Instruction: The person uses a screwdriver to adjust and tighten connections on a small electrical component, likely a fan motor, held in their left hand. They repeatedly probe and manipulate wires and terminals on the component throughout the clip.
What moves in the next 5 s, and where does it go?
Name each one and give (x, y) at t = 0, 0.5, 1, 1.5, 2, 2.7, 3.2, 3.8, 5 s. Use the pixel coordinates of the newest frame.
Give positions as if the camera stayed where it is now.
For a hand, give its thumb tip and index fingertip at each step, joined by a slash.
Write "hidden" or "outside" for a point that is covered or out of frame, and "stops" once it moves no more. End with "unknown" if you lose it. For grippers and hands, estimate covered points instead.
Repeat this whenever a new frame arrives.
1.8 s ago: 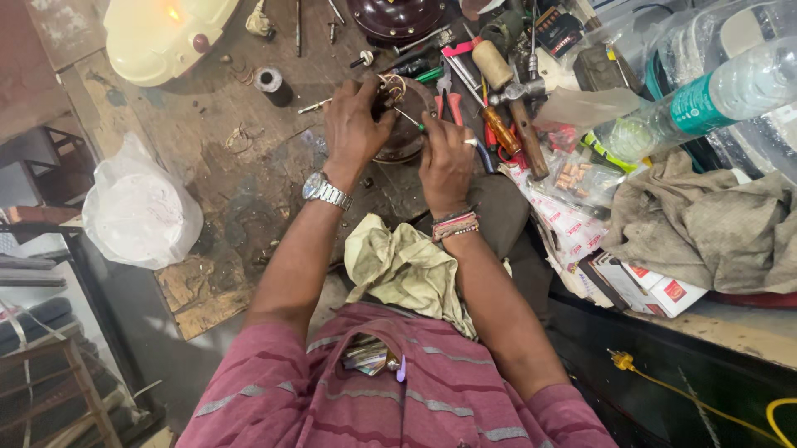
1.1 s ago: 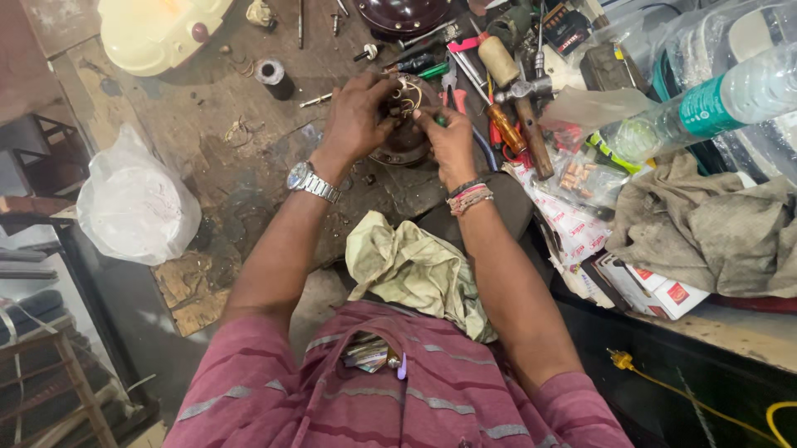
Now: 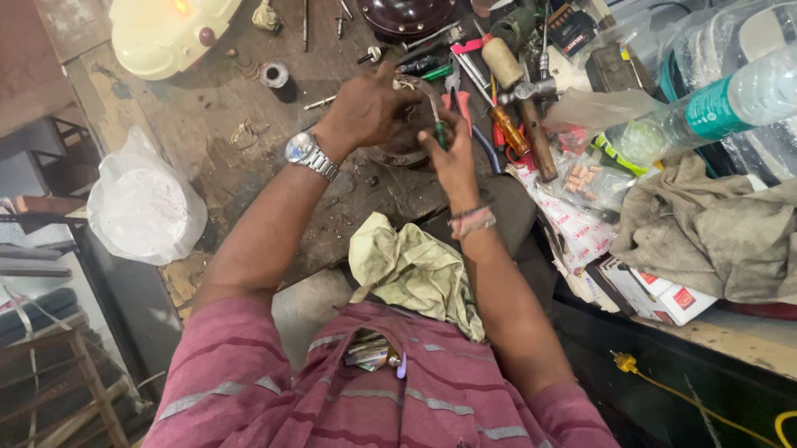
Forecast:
green-handled screwdriver: (438, 127) (434, 133) (432, 133) (429, 129) (435, 128) (435, 122) (438, 126) (433, 126) (426, 142)
right hand: (425, 132)/(435, 113) (430, 138)/(438, 125) (426, 133)/(433, 122) (427, 135)/(431, 119) (435, 124)/(444, 118) (440, 128)/(451, 113) (442, 132)/(458, 114) (444, 124)/(453, 114) (417, 139)/(430, 135)

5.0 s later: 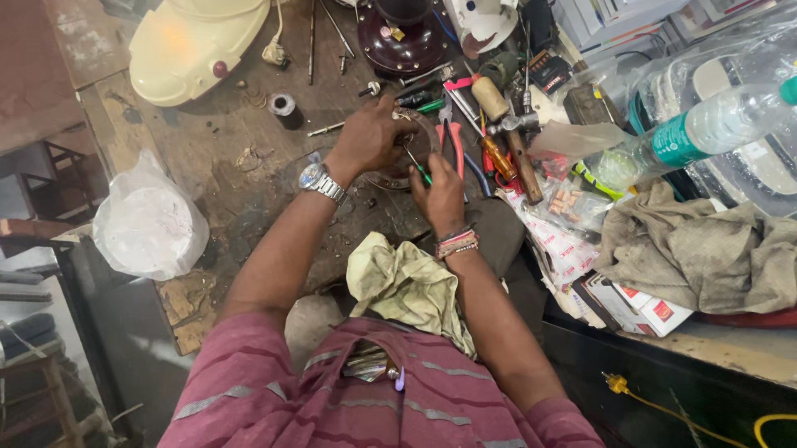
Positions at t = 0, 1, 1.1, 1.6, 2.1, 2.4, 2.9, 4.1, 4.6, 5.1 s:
green-handled screwdriver: (421, 171) (430, 166) (433, 163) (446, 148) (444, 148) (443, 148) (444, 144) (433, 158) stops
left hand: (401, 148)/(415, 130) (391, 149)/(405, 83) (391, 149)/(405, 85) (391, 151)/(403, 94) (397, 151)/(402, 106) (399, 154)/(401, 110) (396, 152)/(403, 112) (392, 156)/(375, 133) (402, 168)/(400, 163) (395, 157)/(387, 148)
right hand: (413, 168)/(424, 164) (416, 164)/(423, 149) (408, 164)/(408, 144) (425, 138)/(427, 130) (419, 145)/(429, 127) (417, 148)/(419, 131) (417, 141)/(421, 134) (415, 156)/(416, 144) (409, 159)/(409, 151) (410, 159)/(413, 151)

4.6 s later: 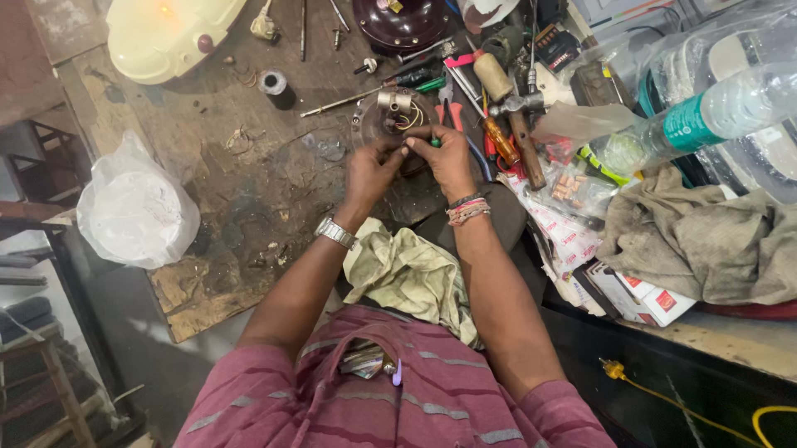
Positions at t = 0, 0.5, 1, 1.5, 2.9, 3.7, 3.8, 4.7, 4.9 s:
green-handled screwdriver: (435, 141) (434, 140) (437, 132) (435, 132) (428, 132) (467, 128) (463, 120) (427, 136) (426, 136)
left hand: (402, 152)/(399, 147) (394, 142)/(385, 131) (404, 118)/(401, 103) (382, 128)/(398, 85) (386, 132)/(394, 86) (397, 122)/(392, 86) (396, 110)/(394, 80) (404, 93)/(399, 77) (401, 94)/(396, 79)
right hand: (409, 143)/(409, 134) (410, 143)/(413, 134) (414, 133)/(413, 122) (412, 128)/(417, 122) (406, 127)/(412, 123) (449, 122)/(460, 101) (451, 120)/(464, 98) (423, 140)/(430, 127) (421, 138)/(428, 128)

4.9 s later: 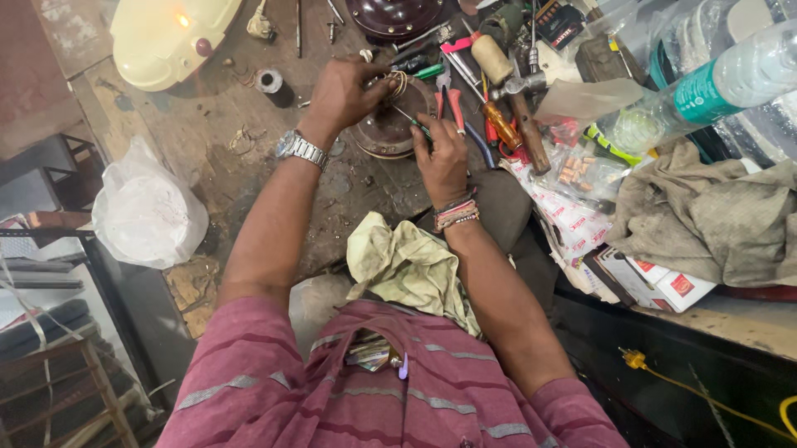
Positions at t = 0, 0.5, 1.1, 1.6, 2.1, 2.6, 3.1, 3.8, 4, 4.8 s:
green-handled screwdriver: (420, 126) (413, 122) (417, 118) (415, 117) (409, 116) (411, 117) (407, 122) (407, 126) (404, 123) (397, 113)
left hand: (391, 84)/(387, 69) (381, 83)/(374, 71) (377, 83)/(370, 68) (375, 83)/(367, 69) stops
right hand: (415, 129)/(421, 117) (411, 128)/(416, 112) (421, 118)/(433, 100) (421, 121)/(432, 102) (414, 122)/(426, 101) (415, 124)/(425, 103) (409, 126)/(415, 112) (401, 129)/(405, 114) (400, 129)/(403, 112) (392, 119)/(397, 110)

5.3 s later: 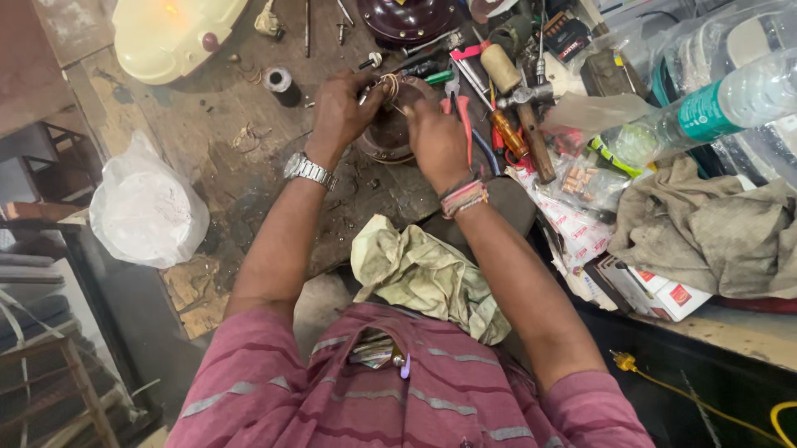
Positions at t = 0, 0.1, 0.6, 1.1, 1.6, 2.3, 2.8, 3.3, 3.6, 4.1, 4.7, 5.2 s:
green-handled screwdriver: (403, 113) (405, 114) (405, 117) (416, 122) (417, 126) (418, 114) (418, 106) (413, 118) (435, 110) (427, 119) (433, 116) (448, 156)
round brown motor component with wires: (394, 119) (393, 120) (393, 120) (394, 120) (395, 121) (395, 122) (396, 121) (398, 120) (401, 128) (398, 135) stops
left hand: (385, 88)/(378, 76) (385, 90)/(377, 75) (384, 90)/(376, 76) (385, 90)/(377, 74) (387, 90)/(377, 74) (386, 90)/(377, 75) (386, 89)/(377, 74) (388, 88)/(381, 74) (394, 109)/(391, 92) (397, 115)/(395, 99) (397, 115)/(393, 99) (390, 106)/(387, 94)
right hand: (405, 117)/(414, 111) (405, 113)/(414, 93) (402, 119)/(413, 108) (405, 126)/(412, 110) (411, 130)/(413, 116) (401, 116)/(408, 112) (405, 108)/(409, 99) (413, 111)/(415, 121) (420, 115)/(420, 115) (410, 121)/(410, 125) (416, 119)/(417, 125) (431, 140)/(440, 144)

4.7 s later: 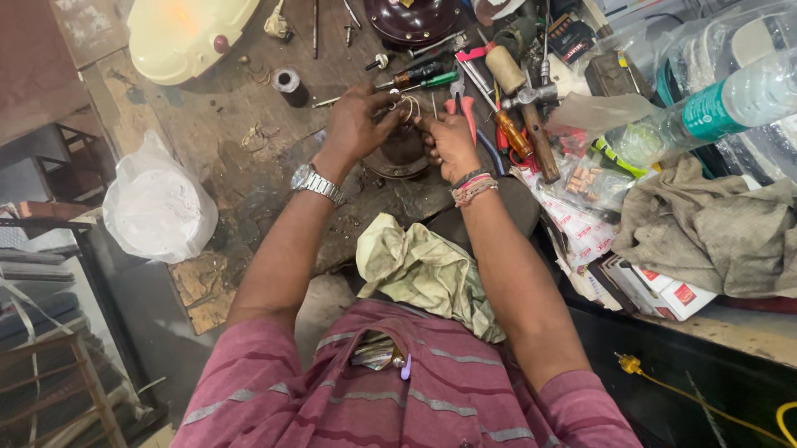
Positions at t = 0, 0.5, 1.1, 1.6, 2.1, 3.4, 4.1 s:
green-handled screwdriver: (436, 116) (451, 156) (453, 158) (462, 152) (434, 105) (410, 101) hidden
left hand: (401, 115)/(396, 98) (394, 105)/(391, 93) (376, 90)/(383, 96) (373, 89)/(380, 97) (378, 86)/(385, 89) (382, 88)/(387, 89) (386, 93)/(389, 89)
right hand: (419, 119)/(420, 124) (434, 139)/(443, 144) (423, 154)/(443, 130) (440, 156)/(456, 131) (441, 114)/(444, 98) (399, 101)/(416, 105) (399, 114)/(404, 74)

